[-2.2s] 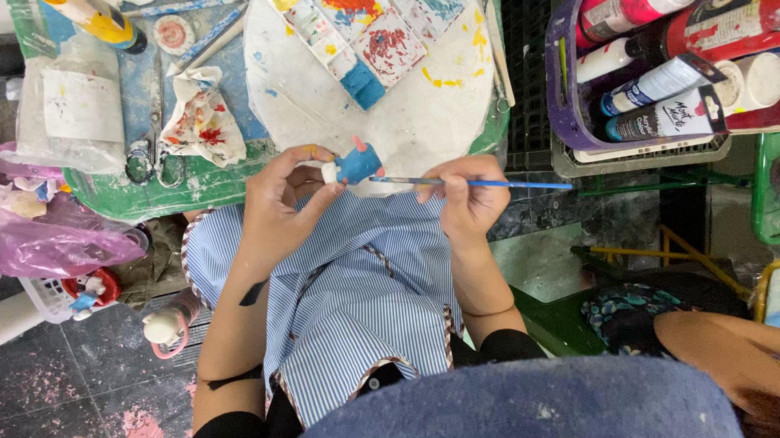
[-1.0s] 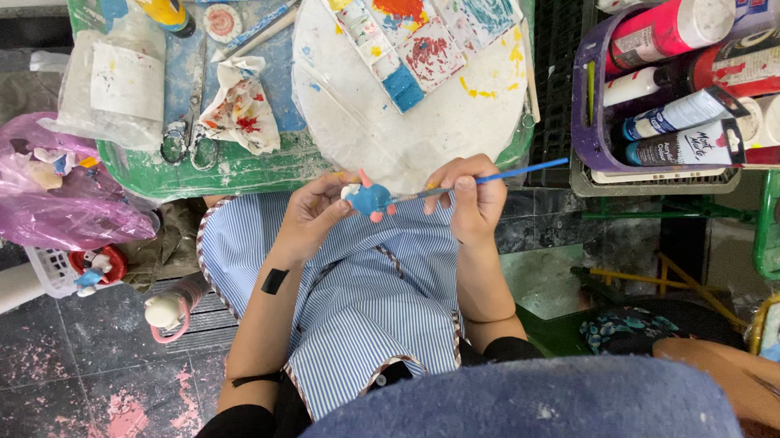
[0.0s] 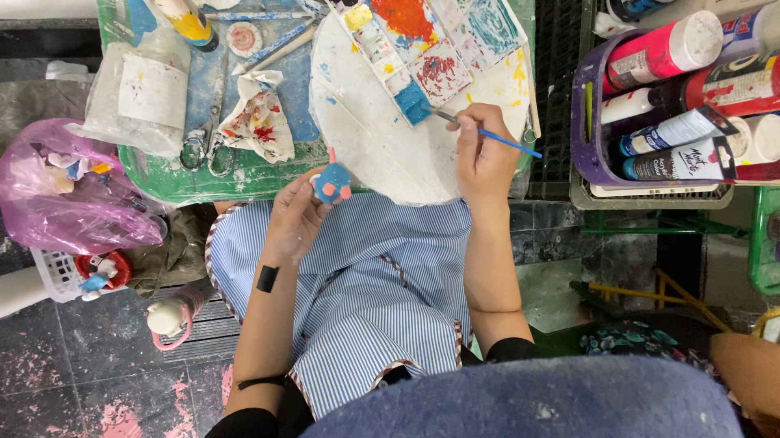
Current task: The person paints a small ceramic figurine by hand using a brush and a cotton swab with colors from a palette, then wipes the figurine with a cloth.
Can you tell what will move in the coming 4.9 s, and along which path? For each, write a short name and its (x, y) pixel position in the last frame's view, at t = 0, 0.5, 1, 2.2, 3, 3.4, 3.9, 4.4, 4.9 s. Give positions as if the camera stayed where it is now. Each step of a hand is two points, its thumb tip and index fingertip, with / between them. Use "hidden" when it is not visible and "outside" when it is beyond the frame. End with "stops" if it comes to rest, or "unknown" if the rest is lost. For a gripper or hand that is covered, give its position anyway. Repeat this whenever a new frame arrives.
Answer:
small blue and pink ceramic figurine: (331, 183) (339, 181) (349, 191) (362, 205) stops
blue-handled paintbrush: (485, 133) (476, 125) (477, 139) (459, 186) (461, 192) (462, 186) (461, 194) (467, 190) (468, 189)
left hand: (309, 182)/(328, 169) (315, 181)/(331, 170) (324, 189)/(343, 178) (335, 195)/(360, 192) stops
right hand: (468, 118)/(464, 119) (459, 109)/(455, 110) (461, 128)/(463, 120) (456, 181)/(444, 183) (461, 188)/(449, 188) (461, 181)/(451, 181) (457, 190)/(447, 190) (463, 187)/(452, 185) (465, 183)/(454, 183)

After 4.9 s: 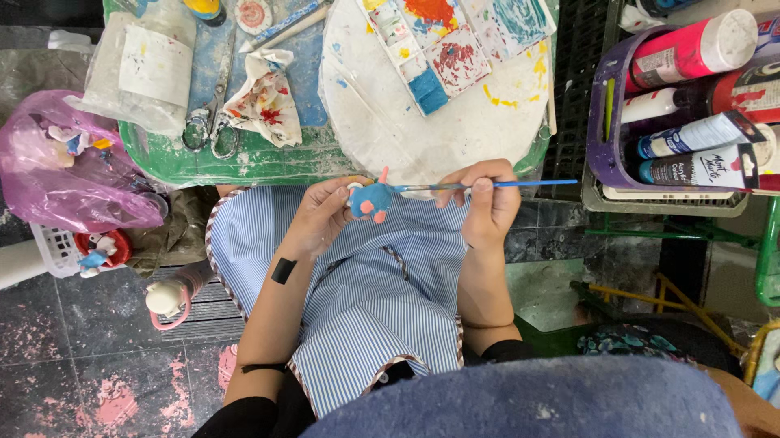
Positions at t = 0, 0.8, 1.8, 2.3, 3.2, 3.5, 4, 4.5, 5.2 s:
blue-handled paintbrush: (485, 185) (475, 202) (473, 206) (472, 204) (472, 210) (472, 210) (478, 205) (478, 206) (483, 200)
right hand: (484, 179)/(470, 178) (479, 199)/(464, 197) (477, 205)/(465, 202) (473, 203)/(461, 199) (475, 211)/(463, 203) (472, 211)/(460, 203) (474, 204)/(464, 196) (470, 207)/(460, 197) (477, 205)/(467, 190)

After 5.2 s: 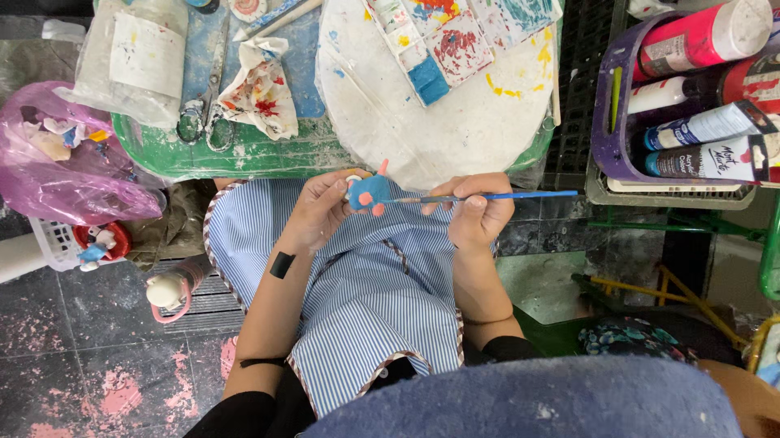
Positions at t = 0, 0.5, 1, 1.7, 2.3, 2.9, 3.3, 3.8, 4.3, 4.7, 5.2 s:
small blue and pink ceramic figurine: (368, 192) (371, 194) (372, 194) (369, 195) (359, 194) (369, 189) (355, 164) (367, 175) stops
blue-handled paintbrush: (483, 197) (488, 182) (487, 194) (496, 182) (519, 179) (488, 213) (494, 203) (466, 202) (468, 202) (465, 200) (474, 201)
left hand: (343, 180)/(366, 177) (344, 182)/(367, 178) (345, 184)/(366, 178) (345, 184)/(365, 178) (337, 201)/(339, 177) (349, 205)/(344, 179) (334, 178)/(339, 161) (353, 198)/(343, 174) (356, 201)/(344, 176) (358, 202)/(346, 175) (363, 204)/(346, 179)
right hand: (477, 203)/(466, 187) (480, 182)/(469, 173) (477, 199)/(466, 185) (500, 177)/(486, 172) (536, 173)/(515, 172) (482, 217)/(481, 201) (489, 203)/(493, 194) (448, 198)/(453, 190) (447, 197)/(454, 189) (437, 193)/(445, 185) (443, 192)/(451, 186)

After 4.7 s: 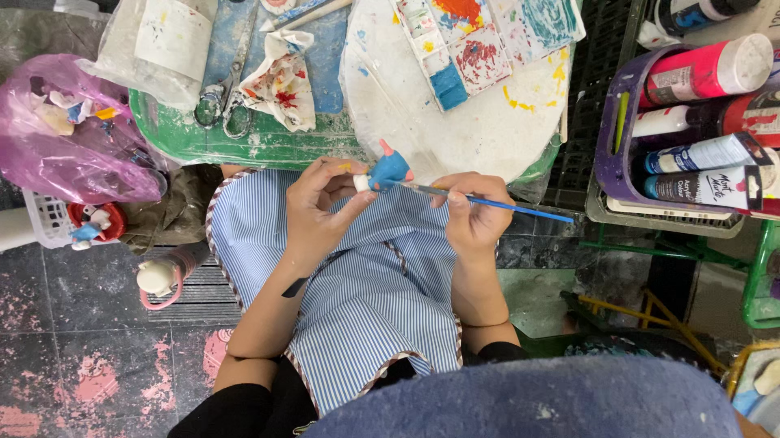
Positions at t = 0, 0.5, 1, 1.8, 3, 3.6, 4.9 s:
left hand: (372, 195)/(363, 168) (377, 198)/(364, 171) (376, 193)/(368, 175) (377, 193)/(371, 176) (349, 171)/(367, 163) stops

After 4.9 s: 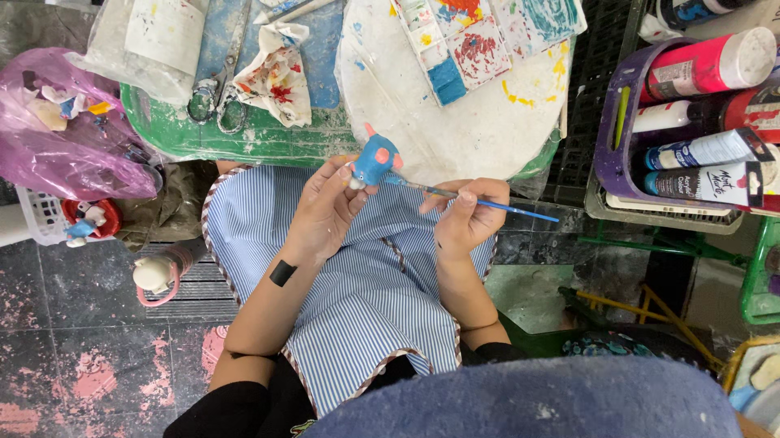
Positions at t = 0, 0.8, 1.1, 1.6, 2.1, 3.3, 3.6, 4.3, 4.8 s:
blue-handled paintbrush: (472, 200) (455, 219) (463, 213) (472, 202) (468, 204) (473, 199) stops
right hand: (468, 190)/(469, 188) (439, 220)/(443, 205) (444, 213)/(453, 197) (466, 202)/(468, 190) (456, 200)/(462, 190) (461, 193)/(467, 186) (453, 189)/(459, 183) (456, 184)/(462, 179) (464, 188)/(468, 181)

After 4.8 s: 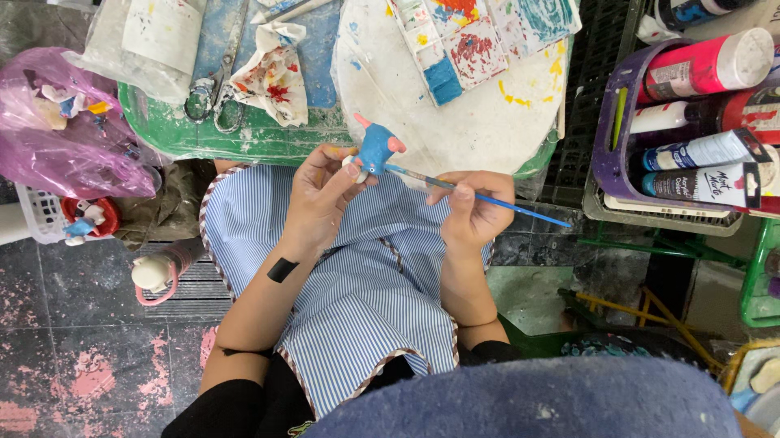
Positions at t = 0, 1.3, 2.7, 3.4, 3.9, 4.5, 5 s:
small blue and pink ceramic figurine: (374, 148) (394, 154) (454, 86) (322, 107) (369, 165) (377, 168) (384, 164)
blue-handled paintbrush: (478, 196) (517, 176) (513, 168) (555, 183) (513, 195) (493, 201) (487, 210)
white rectangular paint palette: (466, 23) (466, 23) (475, 19) (443, 14) stops
left hand: (353, 165)/(355, 155) (372, 141)/(376, 140) (439, 109)/(433, 76) (294, 98)/(304, 86) (344, 164)/(356, 141) (351, 183)/(354, 152) (364, 182)/(361, 150)
right hand: (464, 187)/(468, 180) (523, 172)/(510, 166) (509, 163)/(505, 156) (552, 176)/(548, 170) (501, 189)/(505, 184) (477, 193)/(482, 185) (472, 203)/(476, 196)

